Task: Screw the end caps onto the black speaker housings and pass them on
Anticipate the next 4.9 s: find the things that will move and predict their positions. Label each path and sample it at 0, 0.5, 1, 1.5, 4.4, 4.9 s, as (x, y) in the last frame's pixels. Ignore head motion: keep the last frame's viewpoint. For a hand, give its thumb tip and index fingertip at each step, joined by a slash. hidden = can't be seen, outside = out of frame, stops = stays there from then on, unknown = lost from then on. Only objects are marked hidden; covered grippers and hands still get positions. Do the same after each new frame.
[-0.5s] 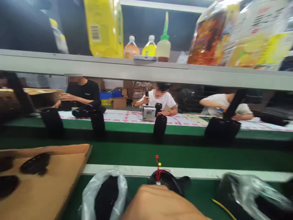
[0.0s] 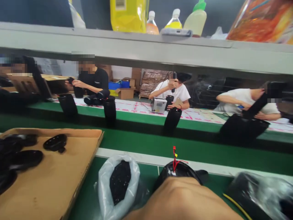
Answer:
black electric screwdriver: hidden (292, 138) (261, 118) (236, 118) hidden hidden
black speaker housing: (178, 177) (178, 191) (179, 191) (184, 194) (210, 202) (210, 202)

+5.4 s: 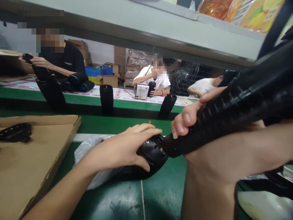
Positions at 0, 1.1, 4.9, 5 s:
black electric screwdriver: (238, 110) (212, 97) hidden (260, 134)
left hand: (150, 171)/(163, 132) (153, 170)/(164, 138) (164, 188)/(166, 142) (158, 181)/(158, 137)
right hand: outside/(205, 108) (263, 96)/(176, 105) unknown

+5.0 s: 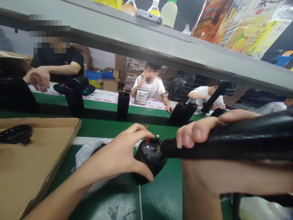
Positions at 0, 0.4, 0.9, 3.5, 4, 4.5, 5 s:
black electric screwdriver: (238, 141) (219, 123) (216, 116) hidden hidden (195, 108) (173, 91)
left hand: (157, 184)/(157, 142) (151, 168)/(153, 144) (153, 168)/(152, 147) (152, 169)/(151, 150) (152, 169)/(152, 149) (154, 169)/(152, 149) (154, 167)/(150, 143)
right hand: outside/(211, 123) (282, 129)/(190, 119) (257, 129)/(182, 117) unknown

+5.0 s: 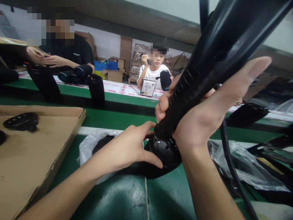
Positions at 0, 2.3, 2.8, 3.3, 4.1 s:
black electric screwdriver: (211, 64) hidden hidden hidden (269, 79)
black speaker housing: (161, 156) (172, 152) (172, 152) (170, 156) (170, 155)

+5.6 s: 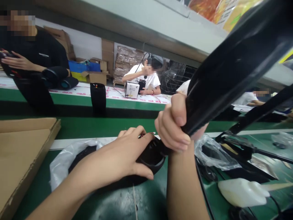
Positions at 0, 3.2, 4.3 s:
black electric screwdriver: (224, 82) (153, 119) (156, 125)
black speaker housing: (150, 158) (159, 99) (159, 99)
black speaker housing: (98, 98) (120, 95) (127, 143)
left hand: (155, 177)/(153, 150) (127, 91)/(124, 84) (145, 145)/(141, 124)
right hand: (176, 103)/(160, 119) (160, 113)/(148, 115) (163, 119)/(152, 120)

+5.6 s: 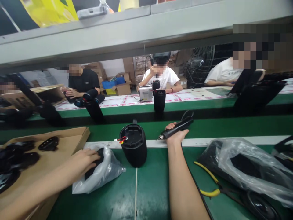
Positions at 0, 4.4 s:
black speaker housing: (134, 145) (151, 156)
left hand: (96, 161)/(100, 161) (138, 172)/(142, 134)

